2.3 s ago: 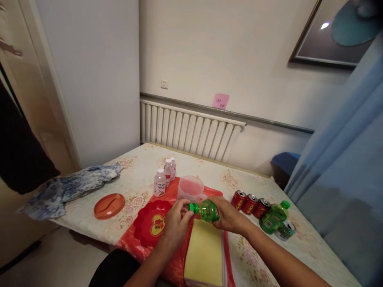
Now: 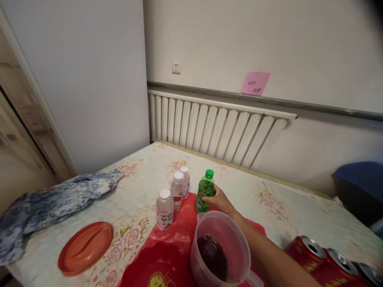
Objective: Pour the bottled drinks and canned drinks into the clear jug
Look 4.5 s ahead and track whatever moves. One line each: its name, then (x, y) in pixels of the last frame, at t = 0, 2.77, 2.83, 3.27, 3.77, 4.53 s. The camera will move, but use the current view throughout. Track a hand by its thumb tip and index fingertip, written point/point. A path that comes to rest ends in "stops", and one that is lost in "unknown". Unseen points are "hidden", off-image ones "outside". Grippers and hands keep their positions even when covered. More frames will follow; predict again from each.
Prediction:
green tea bottle: (205, 193) (194, 183) stops
right hand: (202, 199)/(204, 186) outside outside outside outside unknown

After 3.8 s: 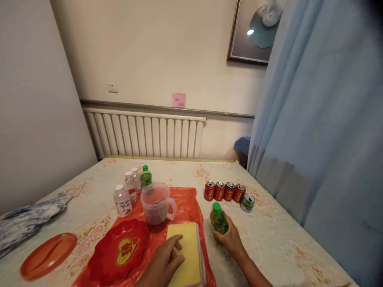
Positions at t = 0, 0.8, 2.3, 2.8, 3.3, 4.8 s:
green tea bottle: (219, 222) hidden (170, 178) (170, 179) (172, 191) (174, 232)
green bottle cap: (217, 207) (158, 235) (142, 271) (143, 267) hidden (159, 226)
left hand: (180, 258)/(184, 239) (160, 239)/(164, 231) (143, 278)/(149, 263) (142, 274)/(149, 259) unknown

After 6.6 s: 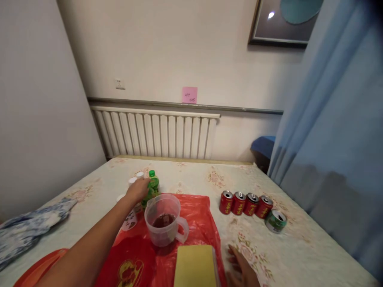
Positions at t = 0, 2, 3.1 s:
red drink can: (226, 202) (198, 240) (187, 196)
right hand: (229, 271)/(227, 249) outside/(188, 243) (191, 200)/(177, 196)

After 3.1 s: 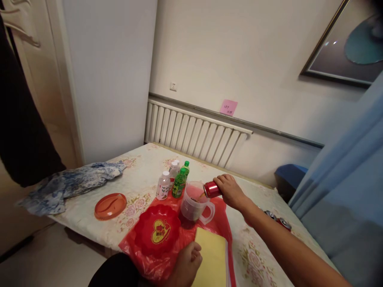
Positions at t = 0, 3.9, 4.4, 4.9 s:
red drink can: (212, 189) (193, 179) stops
red drink can: hidden (254, 215) (246, 233) (246, 233)
right hand: (224, 189)/(213, 183) (253, 215)/(252, 208) (247, 231)/(249, 221) (243, 238)/(246, 228)

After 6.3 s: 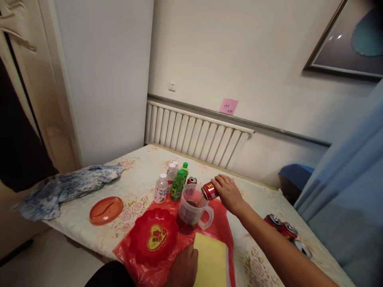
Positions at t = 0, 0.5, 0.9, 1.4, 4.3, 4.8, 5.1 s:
teal drink can: (302, 250) hidden hidden hidden (300, 248) (298, 251) (293, 249)
right hand: (218, 188)/(211, 182) (215, 186)/(208, 181) (214, 186)/(207, 181) (212, 187)/(205, 182) (298, 250)/(303, 242) (292, 251)/(298, 247) (288, 250)/(294, 244)

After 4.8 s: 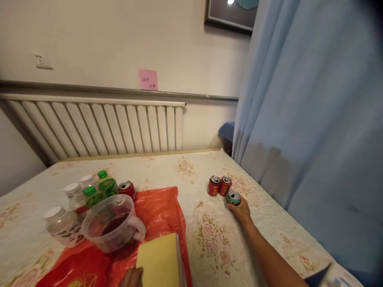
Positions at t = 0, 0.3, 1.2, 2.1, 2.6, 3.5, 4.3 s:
teal drink can: (233, 199) (230, 201) (140, 202) (120, 208) (114, 209) (109, 212) (111, 212)
right hand: (229, 202)/(233, 195) (226, 204)/(230, 195) (150, 206)/(138, 191) (126, 203)/(112, 201) (119, 206)/(105, 205) (113, 209)/(101, 209) (118, 207)/(102, 208)

